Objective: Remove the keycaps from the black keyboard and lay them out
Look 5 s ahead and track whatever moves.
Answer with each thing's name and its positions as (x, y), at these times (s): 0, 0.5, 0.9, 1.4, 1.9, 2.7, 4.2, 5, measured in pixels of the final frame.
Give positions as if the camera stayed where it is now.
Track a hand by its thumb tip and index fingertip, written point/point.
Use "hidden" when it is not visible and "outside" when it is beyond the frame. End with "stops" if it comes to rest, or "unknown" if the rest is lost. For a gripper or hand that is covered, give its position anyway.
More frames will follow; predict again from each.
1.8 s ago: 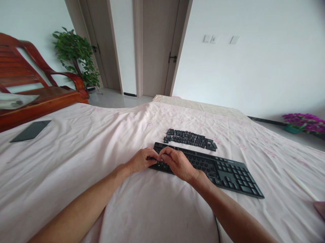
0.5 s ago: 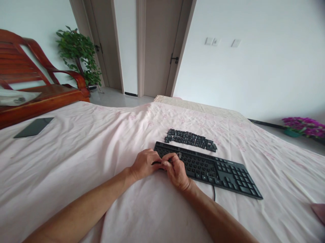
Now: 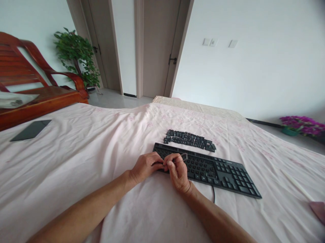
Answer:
wire keycap puller: (183, 157) (167, 169) (176, 141) hidden hidden (172, 165) (176, 153) (186, 167)
small black keycap: hidden (162, 155) (172, 142) (173, 141) (172, 142) stops
left hand: (165, 165)/(164, 166) (164, 159)/(163, 153) (174, 151)/(173, 139) (160, 138)/(161, 137) (160, 140)/(162, 139) (167, 157)/(168, 157) (169, 173)/(165, 169) (171, 164)/(171, 160)
right hand: (170, 161)/(168, 163) (168, 163)/(160, 163) (175, 147)/(174, 146) (175, 142)/(174, 142) (173, 141)/(174, 142) (173, 155)/(172, 157) (165, 163)/(166, 163) (175, 164)/(172, 166)

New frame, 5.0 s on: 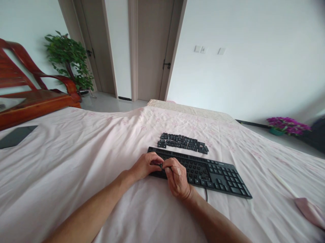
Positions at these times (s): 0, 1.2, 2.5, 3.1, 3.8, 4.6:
wire keycap puller: (177, 170) hidden (184, 164) (179, 159) (191, 165) (199, 168)
small black keycap: (161, 165) (170, 145) stops
black spacebar keycap: hidden (171, 177) (171, 177) (172, 177) (174, 177) (176, 171)
left hand: (163, 168)/(164, 164) (152, 150)/(152, 142) (175, 174)/(176, 167) (178, 180)/(175, 176) (181, 178)/(176, 177) (176, 171)/(179, 167)
right hand: (167, 168)/(164, 170) (174, 145)/(173, 146) (180, 162)/(180, 166) (173, 168)/(174, 171) (179, 171)/(178, 174) (185, 170)/(181, 171)

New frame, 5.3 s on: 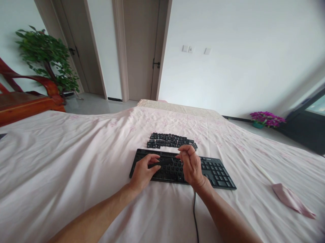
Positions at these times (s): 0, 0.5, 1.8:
wire keycap puller: (183, 152) (177, 154) hidden
black spacebar keycap: (168, 160) (165, 157) (171, 150)
left hand: (159, 166)/(159, 157) (157, 166)/(158, 152) (155, 166)/(162, 164)
right hand: (185, 150)/(179, 151) (175, 158)/(174, 160) (188, 142)/(184, 149)

